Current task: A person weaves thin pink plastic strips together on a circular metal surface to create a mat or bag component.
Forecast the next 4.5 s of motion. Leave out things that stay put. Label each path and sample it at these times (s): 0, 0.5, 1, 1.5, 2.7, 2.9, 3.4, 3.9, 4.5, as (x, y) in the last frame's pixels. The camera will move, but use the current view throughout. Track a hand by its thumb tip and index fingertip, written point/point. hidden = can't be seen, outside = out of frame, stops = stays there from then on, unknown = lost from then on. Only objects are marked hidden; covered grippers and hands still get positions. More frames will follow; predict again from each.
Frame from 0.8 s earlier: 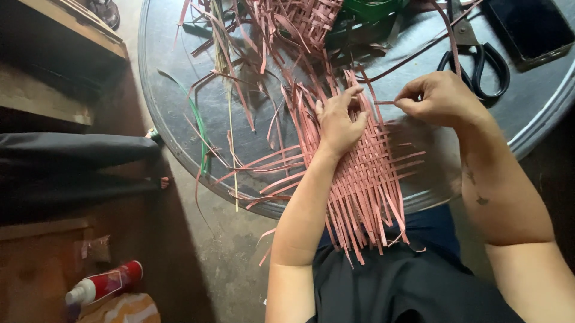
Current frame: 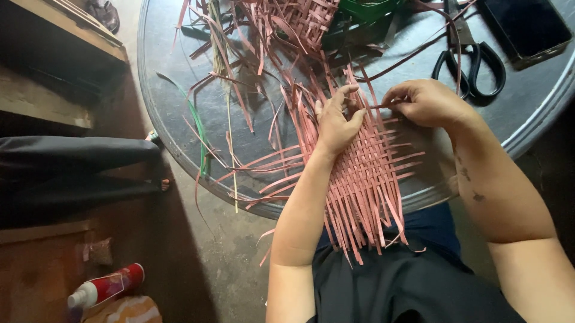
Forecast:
long pink plastic strip: (458, 63) (457, 61) (455, 61) (455, 61) (455, 61) (453, 59) (450, 61) (446, 61) (446, 65)
left hand: (366, 113)/(357, 89) (363, 111)/(350, 82) (364, 110)/(358, 91) (365, 107)/(360, 104) (362, 108)/(351, 85) (364, 108)/(362, 97) (362, 115)/(364, 100) (361, 116)/(357, 95) (353, 112)/(355, 95)
right hand: (394, 106)/(384, 106) (392, 108)/(384, 108) (388, 109)/(381, 108) (388, 107)/(381, 110) (389, 110)/(382, 111) (387, 111)/(383, 112) (385, 111)/(381, 111) (379, 109)/(377, 106) (377, 115)/(369, 108)

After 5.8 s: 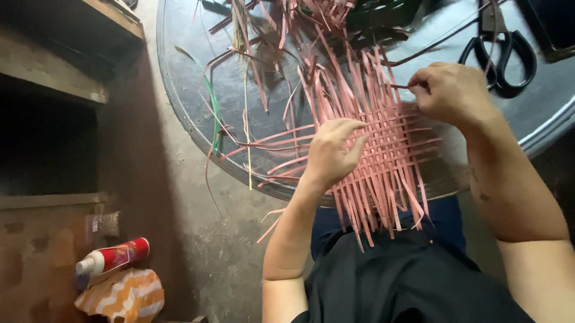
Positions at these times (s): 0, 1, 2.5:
long pink plastic strip: (490, 58) (491, 57) (503, 46)
left hand: (365, 137)/(366, 126) (395, 127)/(389, 103) (396, 126)/(387, 106)
right hand: (414, 88)/(409, 88) (406, 93)/(411, 90) (420, 67)/(432, 58)

